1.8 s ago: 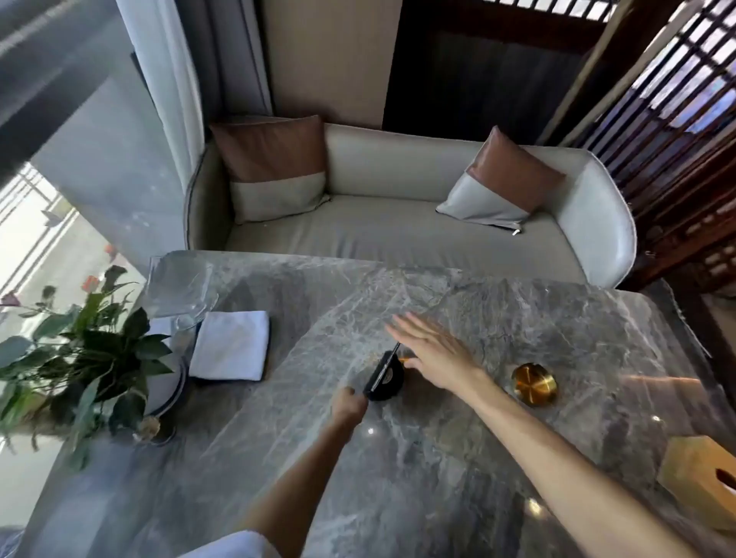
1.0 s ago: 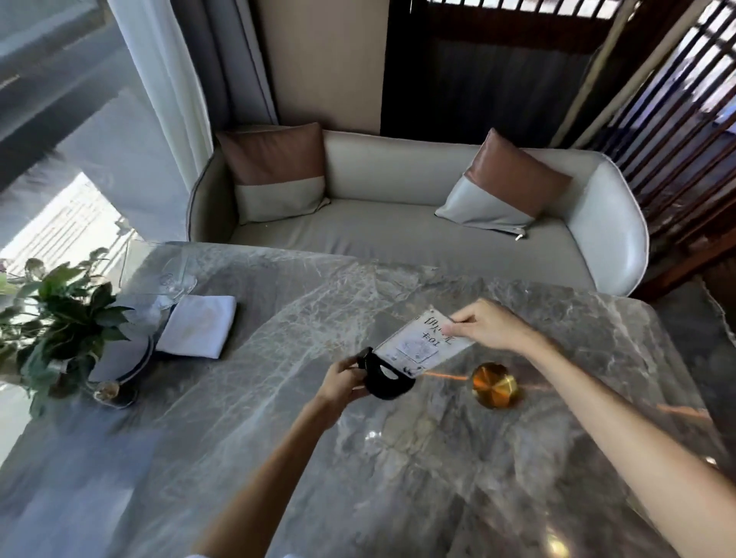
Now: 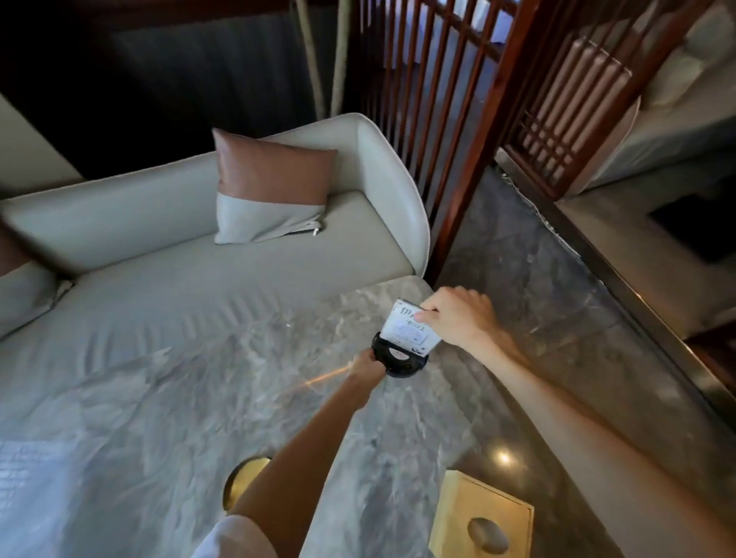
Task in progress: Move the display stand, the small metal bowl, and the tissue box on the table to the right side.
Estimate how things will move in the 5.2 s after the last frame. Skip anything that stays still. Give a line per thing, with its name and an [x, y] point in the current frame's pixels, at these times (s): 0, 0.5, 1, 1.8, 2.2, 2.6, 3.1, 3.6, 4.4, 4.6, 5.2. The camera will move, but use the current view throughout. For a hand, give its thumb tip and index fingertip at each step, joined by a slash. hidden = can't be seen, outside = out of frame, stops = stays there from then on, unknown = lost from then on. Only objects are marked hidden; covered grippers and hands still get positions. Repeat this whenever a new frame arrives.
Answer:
small gold metal bowl: [245, 482] [245, 482] [245, 482] [260, 486] [359, 418] [387, 424] stops
yellow wooden tissue box: [482, 521] [482, 521] [482, 521] [482, 521] [482, 521] [482, 521] [482, 521] [478, 529] outside stops
left hand: [379, 375]/[389, 366] [387, 377]/[371, 353] [249, 408]/[263, 390] [229, 512]/[241, 503] [337, 438]/[345, 432] [372, 447]/[377, 448] [346, 467]/[340, 429] [461, 551]/[462, 524] outside/[369, 557] outside outside
right hand: [415, 313]/[444, 326] [409, 319]/[411, 319] [356, 379]/[353, 363] [272, 490]/[285, 451] [378, 424]/[382, 398] [403, 433]/[408, 404] [473, 439]/[502, 411] [529, 544]/[531, 527] outside/[498, 554] outside/[335, 544] outside

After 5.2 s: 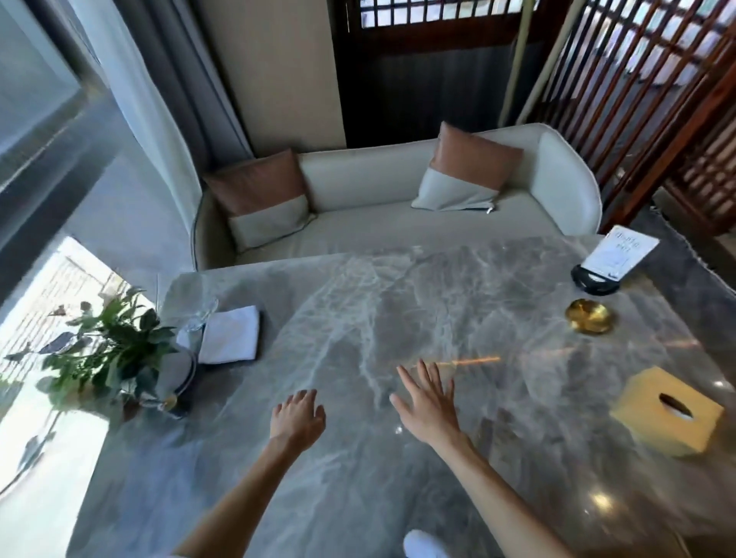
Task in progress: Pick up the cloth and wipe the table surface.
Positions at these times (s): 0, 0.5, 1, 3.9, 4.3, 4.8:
white cloth: [229, 335] [229, 335] [229, 335] [514, 405] [540, 337] [484, 331]
left hand: [321, 406]/[315, 389] [254, 394]/[253, 390] [204, 358]/[209, 363] [435, 412]/[434, 400] [359, 405]/[338, 389] [361, 419]/[340, 396]
right hand: [394, 393]/[402, 364] [334, 384]/[340, 355] [228, 356]/[233, 333] [547, 398]/[530, 389] [547, 325]/[533, 323] [467, 335]/[482, 328]

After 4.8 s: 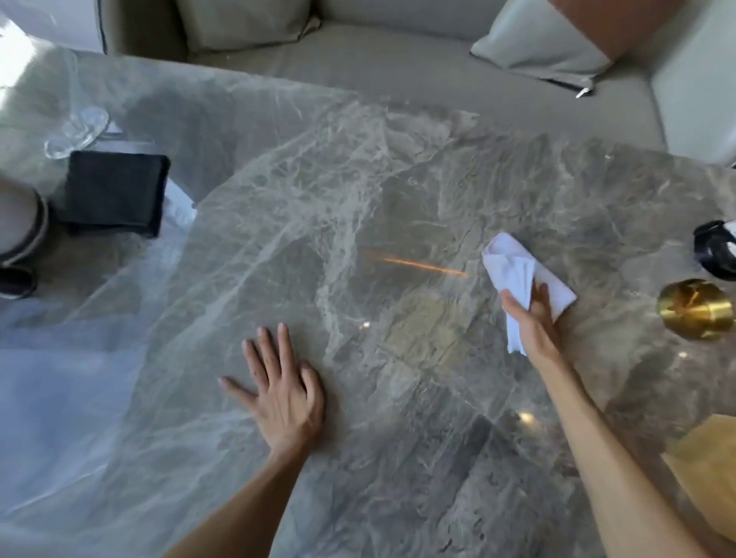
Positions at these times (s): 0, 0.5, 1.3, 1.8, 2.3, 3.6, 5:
white cloth: [524, 285] [468, 337] [444, 333] [407, 324] [388, 382] [378, 352] [549, 303]
right hand: [500, 289]/[523, 279] [453, 361]/[467, 320] [422, 319]/[460, 326] [406, 350]/[392, 311] [377, 399]/[392, 363] [346, 352]/[360, 325] [538, 278]/[567, 272]

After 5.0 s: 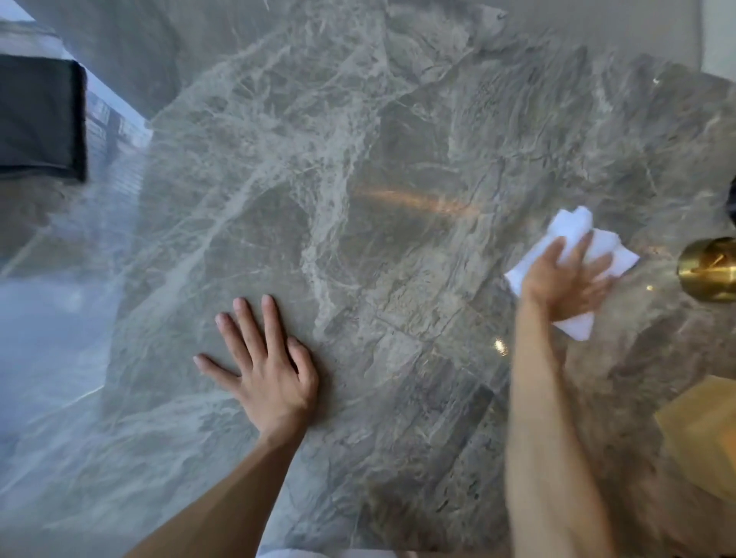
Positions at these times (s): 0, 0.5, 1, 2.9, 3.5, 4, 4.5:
white cloth: [572, 267] [515, 253] [418, 365] [558, 258] [353, 275] [445, 130] [480, 144]
right hand: [561, 237]/[593, 229] [575, 309]/[518, 270] [412, 386]/[384, 371] [525, 260]/[533, 238] [365, 295]/[349, 267] [393, 301]/[372, 274] [527, 74]/[518, 45]

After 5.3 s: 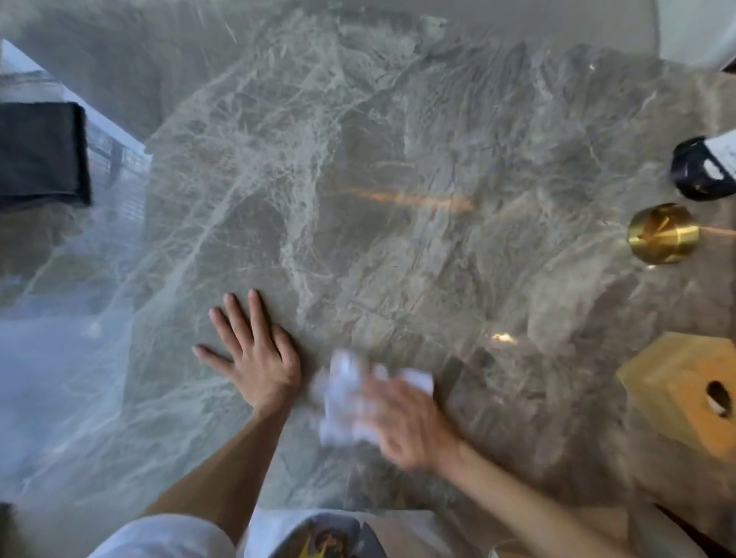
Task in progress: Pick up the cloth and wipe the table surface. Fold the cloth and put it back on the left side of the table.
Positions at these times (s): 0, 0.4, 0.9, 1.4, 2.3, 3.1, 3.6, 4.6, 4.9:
white cloth: [366, 397] [495, 192] [289, 474] outside outside [58, 371] [66, 366] outside outside
left hand: [274, 332]/[250, 295] [274, 331]/[249, 295] [271, 519]/[283, 462] outside outside [36, 328]/[43, 323] [73, 303]/[77, 298] outside outside
right hand: [375, 421]/[356, 401] [471, 197]/[481, 177] [290, 507]/[277, 502] outside outside [152, 324]/[158, 319] [182, 317]/[175, 319] [10, 247]/outside [41, 383]/[32, 381]

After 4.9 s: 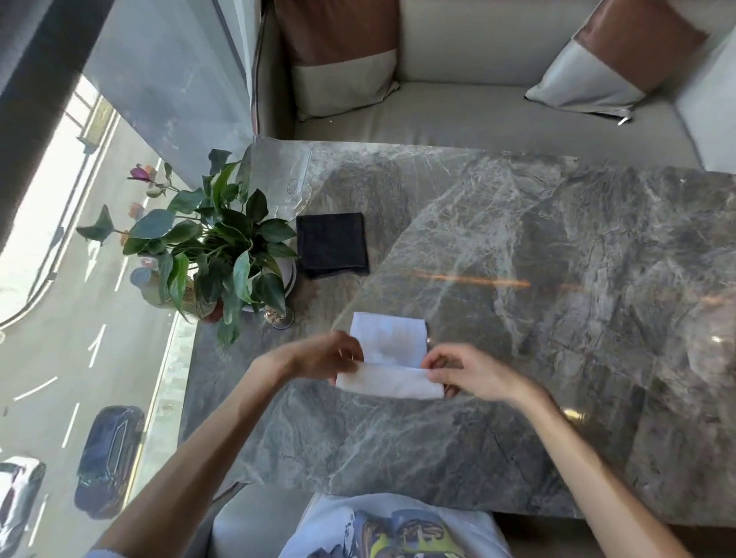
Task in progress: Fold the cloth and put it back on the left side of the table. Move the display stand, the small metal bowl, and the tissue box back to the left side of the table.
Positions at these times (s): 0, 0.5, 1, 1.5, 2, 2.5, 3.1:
white cloth: [389, 358] [386, 356] [386, 355] [373, 245] [329, 228] [331, 235] [332, 234]
left hand: [352, 360]/[357, 364] [365, 321]/[366, 319] [364, 324]/[366, 315] [334, 248]/[345, 237] [316, 270]/[314, 235] [324, 259]/[327, 214] [418, 305]/[402, 273]
right hand: [428, 375]/[423, 373] [424, 331]/[423, 329] [413, 330]/[421, 326] [402, 250]/[397, 242] [360, 269]/[354, 262] [345, 264]/[348, 218] [474, 323]/[488, 281]

